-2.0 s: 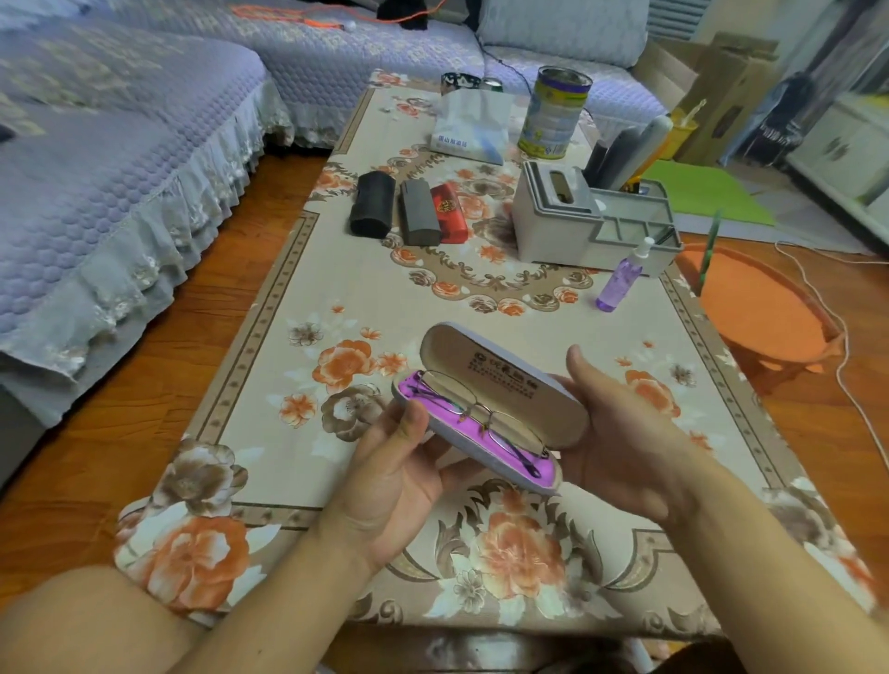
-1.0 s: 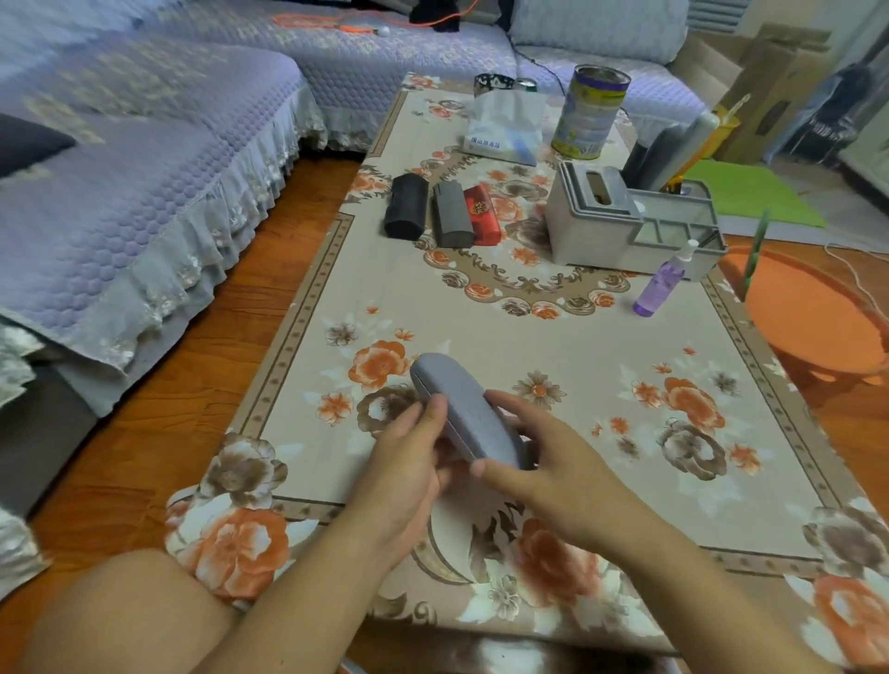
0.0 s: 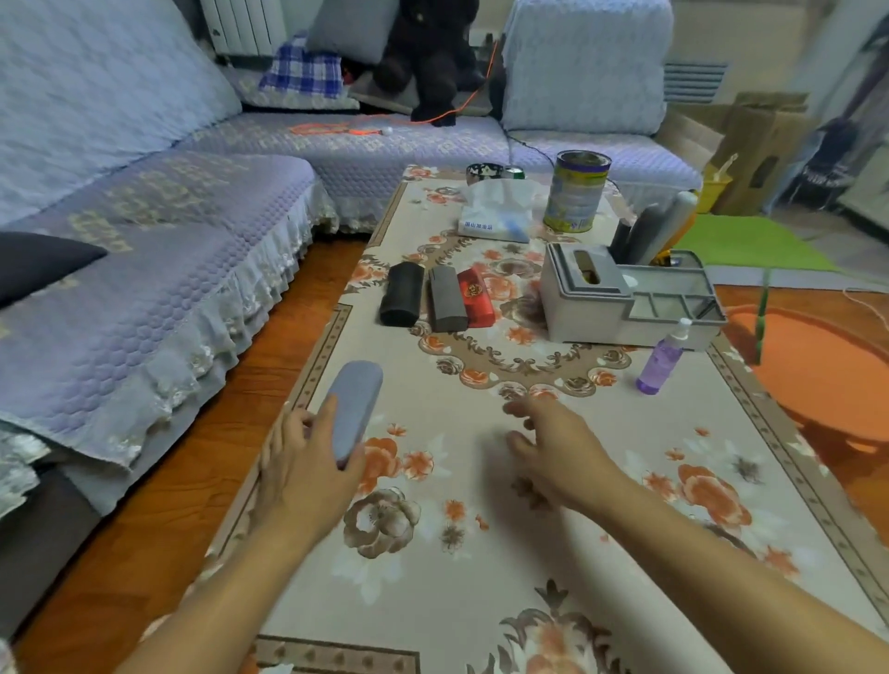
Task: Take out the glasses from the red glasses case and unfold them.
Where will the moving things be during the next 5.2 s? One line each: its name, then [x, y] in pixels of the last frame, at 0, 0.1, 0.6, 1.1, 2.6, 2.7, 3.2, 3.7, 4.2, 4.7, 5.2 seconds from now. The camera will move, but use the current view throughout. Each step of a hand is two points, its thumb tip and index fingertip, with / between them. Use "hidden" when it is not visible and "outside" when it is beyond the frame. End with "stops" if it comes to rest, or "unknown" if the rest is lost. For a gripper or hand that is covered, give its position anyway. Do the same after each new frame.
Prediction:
red glasses case: [476, 297] [476, 297] [471, 288] [517, 387] [541, 545] [545, 557] [528, 531] [552, 549] [477, 468] [497, 463] [501, 460]
reddish-brown framed glasses: hidden hidden hidden hidden hidden hidden [527, 541] [538, 559] [611, 502] [620, 528] [571, 539]
red cleaning cloth: hidden hidden hidden hidden hidden hidden [521, 553] [534, 568] [472, 485] [497, 482] [512, 490]
left hand: [362, 442]/[330, 396] [367, 443]/[332, 395] [374, 442]/[335, 394] [366, 432]/[325, 392] [568, 560]/[553, 534] [572, 565]/[556, 534] [538, 578]/[532, 527] [559, 604]/[544, 536] [465, 490]/[465, 462] [453, 479]/[433, 453] [532, 573]/[536, 555]
right hand: [511, 431]/[503, 404] [492, 390]/[492, 362] [467, 320]/[470, 302] [532, 423]/[533, 386] [598, 578]/[564, 534] [610, 567]/[572, 532] [648, 517]/[647, 519] [611, 584]/[600, 580] [691, 508]/[680, 511] [691, 509]/[680, 513] [639, 559]/[615, 541]

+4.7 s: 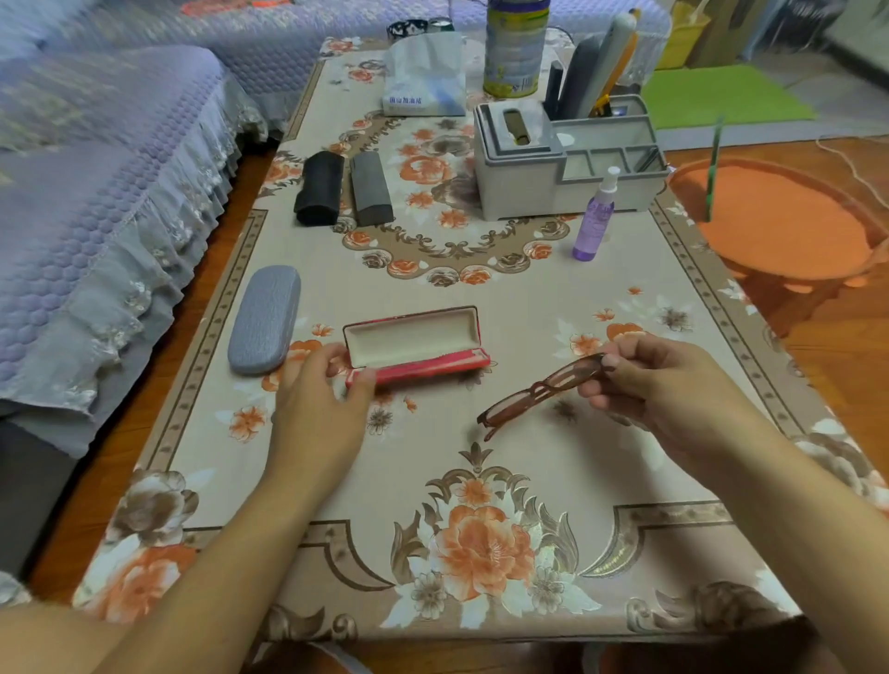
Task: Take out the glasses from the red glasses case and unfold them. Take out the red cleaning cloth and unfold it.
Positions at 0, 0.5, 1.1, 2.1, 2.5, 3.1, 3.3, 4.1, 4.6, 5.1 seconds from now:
red glasses case: [417, 346] [416, 342] [416, 342] [416, 342] [417, 372] [415, 345] stops
reddish-brown framed glasses: [542, 391] [488, 405] [488, 369] [633, 362] stops
red cleaning cloth: [421, 366] [423, 367] [423, 367] [423, 367] [423, 367] [379, 374] [388, 357] [492, 495] [461, 466] [453, 466]
left hand: [368, 366]/[349, 345] [434, 438]/[444, 422] [410, 390]/[415, 380] [383, 404]/[413, 393] [389, 446]/[394, 411] [264, 353]/[284, 296] [298, 327]/[286, 298] [449, 471]/[466, 453] [449, 451]/[464, 440] [444, 415]/[437, 402]
right hand: [604, 361]/[592, 366] [551, 413]/[532, 402] [573, 369]/[543, 375] [673, 412]/[669, 398] [464, 343]/[452, 350] [454, 378]/[444, 378] [435, 348]/[447, 360] [511, 480]/[526, 475] [507, 448]/[510, 456] [465, 424]/[457, 420]

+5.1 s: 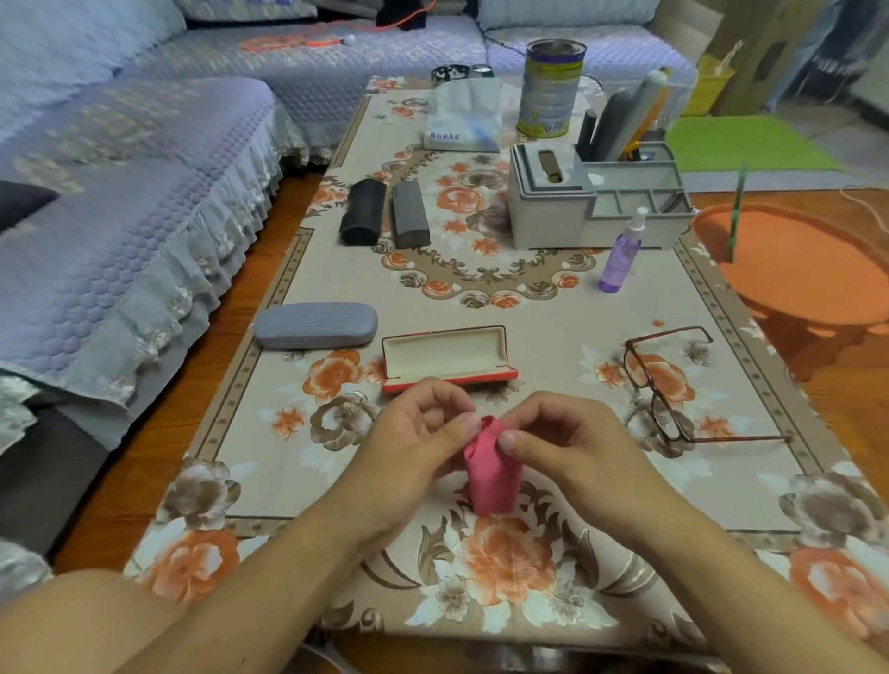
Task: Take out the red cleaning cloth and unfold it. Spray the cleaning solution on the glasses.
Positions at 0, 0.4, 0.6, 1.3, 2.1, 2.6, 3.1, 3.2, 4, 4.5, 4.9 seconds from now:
reddish-brown framed glasses: [653, 389] [653, 389] [653, 389] [653, 389] [653, 389] [653, 389] [622, 429] [576, 459] [496, 444] [463, 397] [438, 388]
red cleaning cloth: [492, 467] [511, 467] [522, 441] [529, 460] [470, 371] [472, 413] stops
purple spray bottle: [621, 256] [621, 256] [621, 256] [621, 256] [621, 256] [621, 256] [621, 256] [621, 256] [621, 256] [621, 256] [556, 305]
left hand: [482, 422]/[474, 411] [493, 422]/[500, 409] [475, 430]/[493, 411] [515, 439]/[515, 426] [400, 404]/[417, 405] [480, 494]/[487, 476] [520, 474]/[525, 457] [548, 473]/[547, 434] [481, 433]/[484, 436] [420, 379]/[420, 378] [390, 366]/[393, 361]
right hand: [499, 433]/[492, 428] [518, 412]/[508, 420] [535, 397]/[530, 412] [548, 380]/[556, 414] [533, 399]/[532, 395] [704, 426]/[683, 391] [638, 444]/[629, 433] [614, 466]/[594, 457] [496, 371]/[489, 370] [648, 210]/[650, 213] [573, 281]/[571, 275]

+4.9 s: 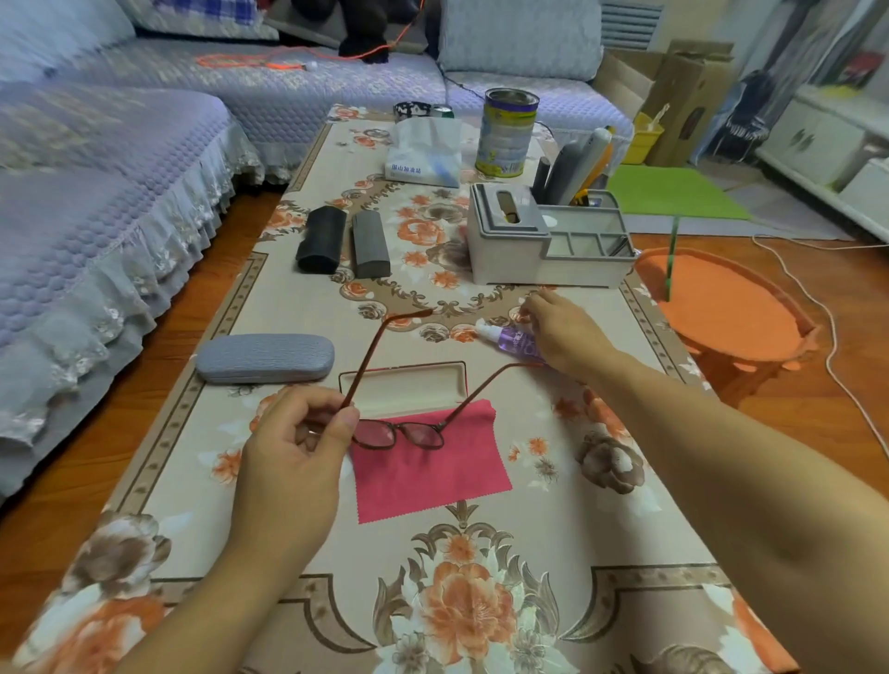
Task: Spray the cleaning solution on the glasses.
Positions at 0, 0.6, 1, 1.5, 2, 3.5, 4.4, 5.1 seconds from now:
reddish-brown framed glasses: [399, 429] [411, 424] [403, 422] [412, 412] [435, 411] [426, 399] [429, 399] [428, 497]
purple spray bottle: [514, 341] [594, 364] [586, 450] [553, 504] [544, 548] [544, 513] [591, 499] [656, 377]
small clear bottle cap: [592, 277] [590, 299] [588, 317] stops
left hand: [348, 409]/[352, 404] [347, 402]/[352, 398] [344, 418]/[342, 416] [363, 425]/[365, 416] [398, 458]/[386, 451] [353, 395]/[354, 401] [357, 402]/[361, 401] [364, 451]/[381, 446]
right hand: [530, 318]/[528, 312] [585, 318]/[568, 293] [578, 392]/[556, 392] [521, 448]/[502, 471] [486, 414]/[500, 543] [532, 435]/[530, 521] [578, 409]/[561, 495] [638, 365]/[651, 339]

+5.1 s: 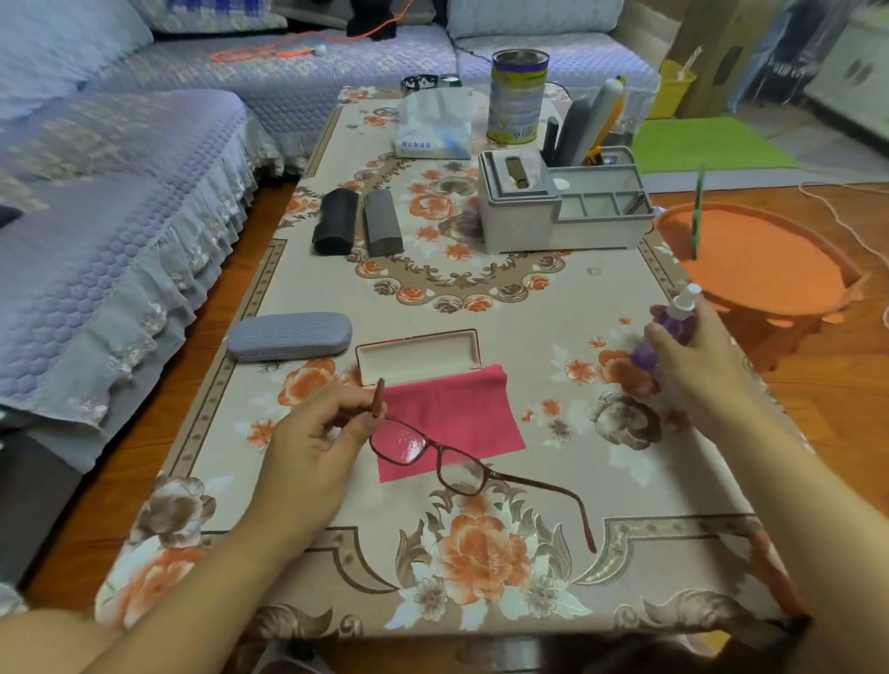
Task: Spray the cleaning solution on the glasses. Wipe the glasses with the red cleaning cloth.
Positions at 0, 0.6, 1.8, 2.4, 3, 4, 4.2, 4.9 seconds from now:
reddish-brown framed glasses: [433, 449] [436, 470] [506, 494] [511, 520] [508, 551] [490, 531] [506, 524] [501, 520]
red cleaning cloth: [446, 421] [441, 422] [459, 474] [446, 527] [447, 534] [441, 528] [458, 519] [448, 514]
left hand: [376, 412]/[390, 405] [381, 419]/[391, 419] [446, 429]/[458, 432] [471, 460]/[474, 453] [464, 468]/[464, 461] [460, 447]/[463, 440] stops
right hand: [652, 321]/[666, 294] [505, 438]/[493, 436] [475, 426]/[464, 444] [459, 511]/[450, 491] [436, 511]/[459, 513] [475, 536]/[438, 511] [447, 506]/[444, 494] [447, 488]/[443, 487]

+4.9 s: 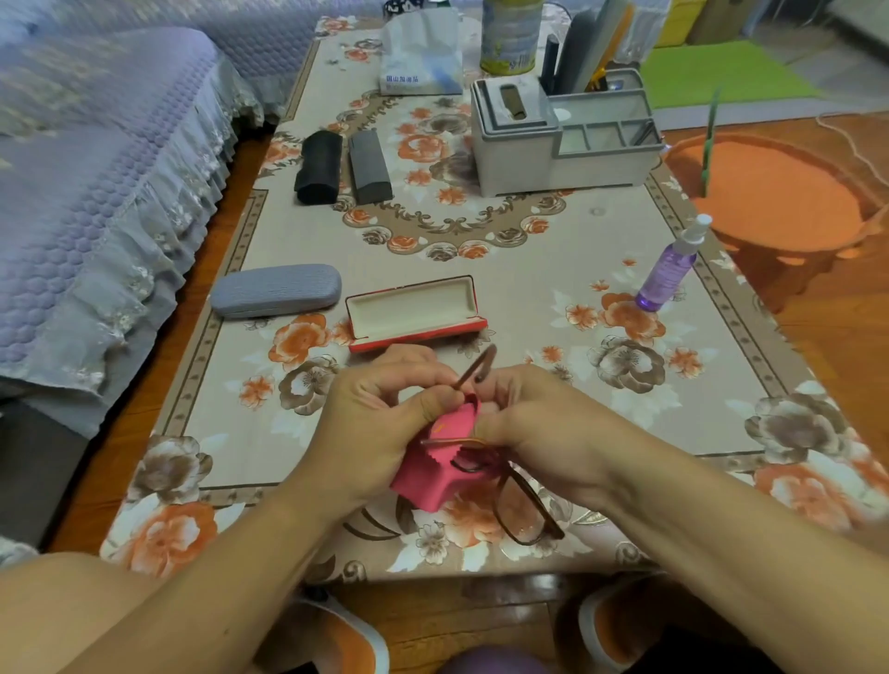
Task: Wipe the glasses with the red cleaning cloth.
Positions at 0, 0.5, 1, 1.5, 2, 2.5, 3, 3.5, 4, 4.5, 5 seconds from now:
reddish-brown framed glasses: [500, 466] [461, 392] [406, 338] [334, 389] [426, 393] [435, 390] [439, 402] [445, 398] [443, 397] [438, 400] [435, 397]
red cleaning cloth: [442, 459] [490, 374] [512, 331] [577, 353] [554, 341] [472, 440] [452, 466] [475, 479] [471, 468] [482, 482] [476, 484]
left hand: [459, 395]/[459, 385] [401, 355]/[402, 338] [331, 314]/[329, 300] [308, 309]/[312, 298] [375, 336]/[385, 322] [374, 333]/[378, 319] [386, 339]/[389, 330] [389, 338]/[388, 324] [389, 337]/[389, 323] [389, 333]/[387, 319] [380, 328]/[380, 314]
right hand: [444, 436]/[440, 436] [493, 390]/[469, 387] [539, 337]/[537, 342] [594, 320]/[558, 305] [540, 323]/[561, 314] [509, 402]/[475, 354] [448, 432]/[445, 444] [455, 424]/[455, 446] [454, 429]/[454, 444] [470, 466]/[458, 466] [443, 448]/[449, 464]

